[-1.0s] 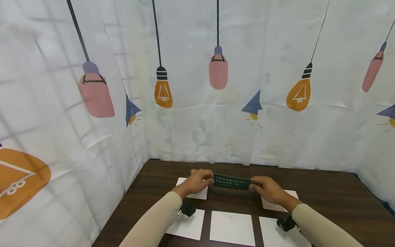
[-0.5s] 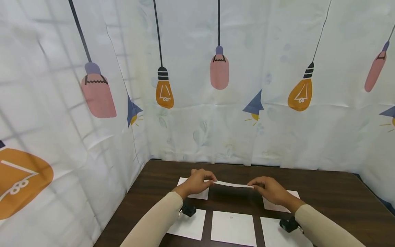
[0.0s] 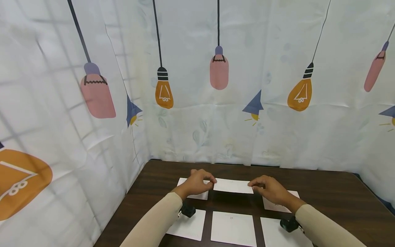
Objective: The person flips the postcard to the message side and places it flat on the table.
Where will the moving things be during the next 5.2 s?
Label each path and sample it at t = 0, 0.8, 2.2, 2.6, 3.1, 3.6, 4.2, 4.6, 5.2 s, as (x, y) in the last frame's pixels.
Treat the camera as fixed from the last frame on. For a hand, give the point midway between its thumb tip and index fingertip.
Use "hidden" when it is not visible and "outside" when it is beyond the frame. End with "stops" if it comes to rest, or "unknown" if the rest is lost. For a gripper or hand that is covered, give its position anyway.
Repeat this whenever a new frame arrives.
left hand: (208, 186) (213, 188) (213, 194) (214, 194) (214, 194) (220, 194) (229, 195) (235, 197) (244, 199)
right hand: (246, 189) (243, 191) (241, 196) (241, 197) (243, 197) (248, 197) (258, 198) (264, 198) (274, 198)

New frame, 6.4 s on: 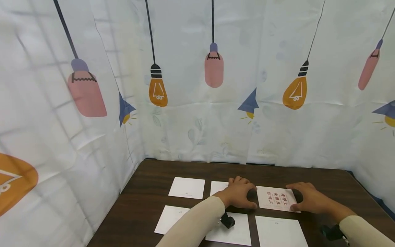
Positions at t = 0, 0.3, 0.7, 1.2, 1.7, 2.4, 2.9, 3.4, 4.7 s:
pale pink postcard with red characters: (276, 199) (276, 199) (276, 199) (276, 199) (276, 198) (277, 193) (277, 191) (277, 188) (279, 190)
left hand: (253, 200) (254, 200) (256, 196) (256, 197) (255, 196) (255, 189) stops

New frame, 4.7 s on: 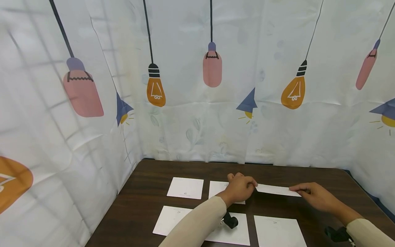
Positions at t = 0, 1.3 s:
left hand: (252, 187) (255, 197)
right hand: (289, 193) (283, 199)

